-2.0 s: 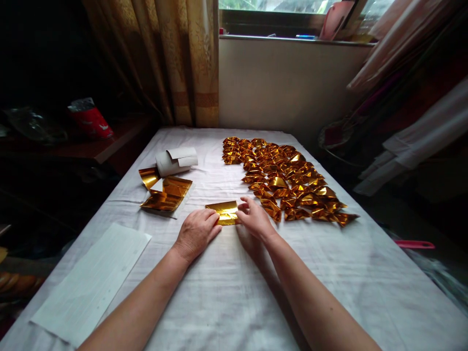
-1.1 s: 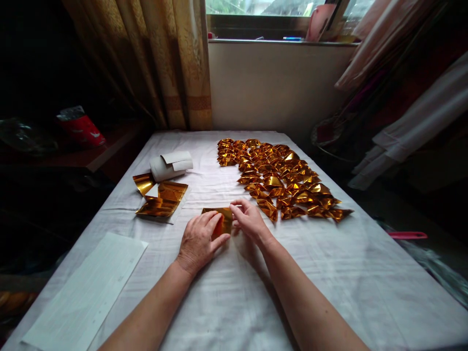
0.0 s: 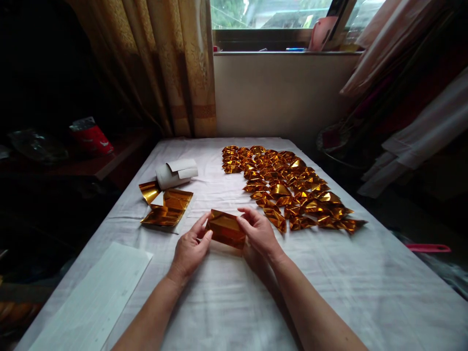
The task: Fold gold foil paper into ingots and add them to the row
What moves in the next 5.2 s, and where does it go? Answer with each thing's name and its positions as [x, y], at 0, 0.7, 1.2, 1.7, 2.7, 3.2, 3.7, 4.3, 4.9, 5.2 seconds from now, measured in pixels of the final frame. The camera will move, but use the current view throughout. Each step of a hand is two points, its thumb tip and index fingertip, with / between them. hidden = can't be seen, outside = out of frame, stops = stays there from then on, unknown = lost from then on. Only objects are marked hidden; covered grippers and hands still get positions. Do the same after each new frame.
left hand: [210, 231]/[210, 215] [214, 239]/[216, 234] [212, 236]/[208, 240] [212, 236]/[207, 241] [239, 261]/[236, 238] [233, 258]/[234, 238] [210, 236]/[208, 239] stops
right hand: [237, 218]/[235, 212] [230, 239]/[226, 236] [238, 228]/[240, 234] [238, 228]/[242, 232] [242, 227]/[241, 226] [239, 229]/[236, 231] [239, 231]/[240, 233] [241, 228]/[244, 232] [225, 240]/[219, 232] [232, 250]/[229, 231]

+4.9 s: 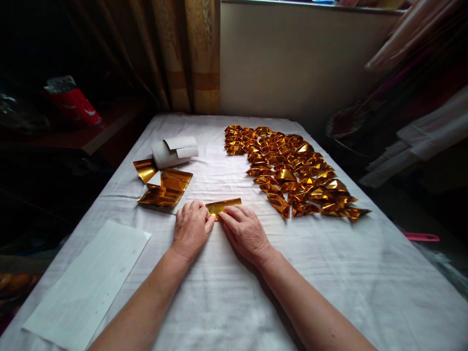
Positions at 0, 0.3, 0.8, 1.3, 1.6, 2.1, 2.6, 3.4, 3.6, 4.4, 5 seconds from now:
gold foil paper sheet with white backing: [222, 209] [223, 210] [226, 208] [224, 210] [224, 210] [223, 211] [224, 210] [226, 210] [225, 209] [224, 223] [223, 221]
left hand: [211, 216]/[207, 220] [211, 217]/[208, 220] [227, 230]/[234, 218] [218, 241]/[218, 223] [214, 238]/[215, 223] [215, 239]/[216, 223] [207, 236]/[210, 223] [212, 217]/[209, 219] [212, 213]/[208, 214] [210, 214]/[201, 191] [209, 213]/[199, 191]
right hand: [226, 222]/[220, 215] [232, 233]/[229, 214] [237, 234]/[235, 213] unknown

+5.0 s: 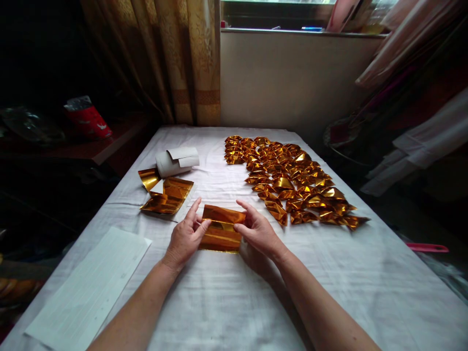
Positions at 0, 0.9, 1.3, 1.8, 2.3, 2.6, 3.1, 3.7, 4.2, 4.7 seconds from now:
gold foil paper sheet with white backing: [222, 228] [228, 204] [217, 209] [227, 211] [225, 220] stops
left hand: [207, 220]/[199, 198] [232, 235]/[231, 216] [215, 223]/[215, 218] [209, 221]/[213, 219] [211, 230]/[217, 232] [214, 231]/[213, 231] [214, 226]/[209, 231] [216, 226]/[209, 231] [215, 226]/[209, 232] [210, 226]/[212, 214]
right hand: [236, 226]/[233, 202] [233, 213]/[233, 200] [227, 225]/[222, 205] [244, 215]/[238, 207] [242, 227]/[236, 229] [241, 226]/[238, 229] [240, 221]/[241, 222] [230, 231]/[223, 223] [229, 245]/[226, 223] [235, 241]/[237, 218]

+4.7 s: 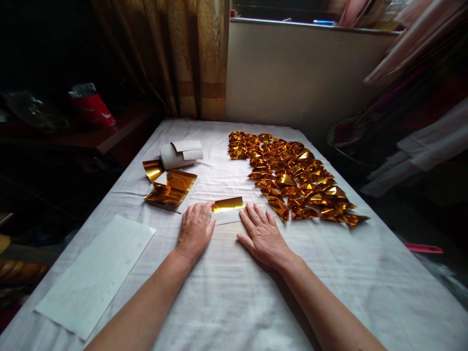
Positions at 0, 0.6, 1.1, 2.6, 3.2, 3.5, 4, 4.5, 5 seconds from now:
gold foil paper sheet with white backing: [227, 211] [227, 210] [228, 211] [234, 218] [232, 217] [231, 217] [229, 212] stops
left hand: [213, 218]/[216, 206] [224, 241]/[227, 224] [217, 223]/[216, 214] [222, 222]/[226, 208] [228, 238]/[231, 220] [227, 236]/[231, 220] [224, 225]/[227, 224] [218, 219]/[227, 214] [234, 238]/[234, 219]
right hand: [237, 234]/[239, 212] [237, 233]/[239, 211] [238, 232]/[240, 211] [247, 210]/[243, 218] [255, 228]/[243, 216] [249, 232]/[241, 223] [242, 220]/[240, 223] [241, 214]/[241, 216] [242, 213]/[242, 211]

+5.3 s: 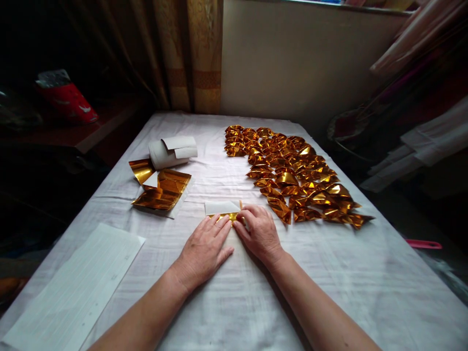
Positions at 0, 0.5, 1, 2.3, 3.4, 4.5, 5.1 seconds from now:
gold foil paper sheet with white backing: [224, 214] [224, 215] [224, 208] [221, 198] [220, 200] stops
left hand: [231, 249]/[232, 224] [211, 259]/[218, 226] [216, 248]/[217, 217] [213, 227]/[216, 208] [207, 225]/[213, 214] [210, 214]/[211, 214] [216, 218]/[214, 220]
right hand: [237, 220]/[238, 219] [244, 219]/[240, 220] [241, 211]/[236, 210] [222, 223]/[227, 203] [226, 218]/[225, 203] [224, 217]/[221, 207] [219, 216]/[217, 219]

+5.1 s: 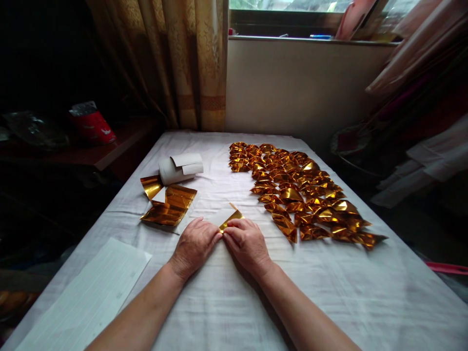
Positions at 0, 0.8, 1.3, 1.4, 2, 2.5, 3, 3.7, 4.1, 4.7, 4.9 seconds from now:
gold foil paper sheet with white backing: [225, 218] [225, 219] [224, 220] [224, 219] [224, 221] [225, 220] [226, 222] [227, 226] [223, 231] stops
right hand: [224, 233]/[223, 236] [227, 230]/[228, 232] [225, 230]/[224, 233] [223, 230]/[225, 233] [229, 231]/[227, 233] [227, 231]/[228, 233] [245, 224]/[237, 218] [243, 226]/[235, 224] [229, 239]/[229, 242] [236, 232]/[234, 234] [235, 231]/[235, 231]

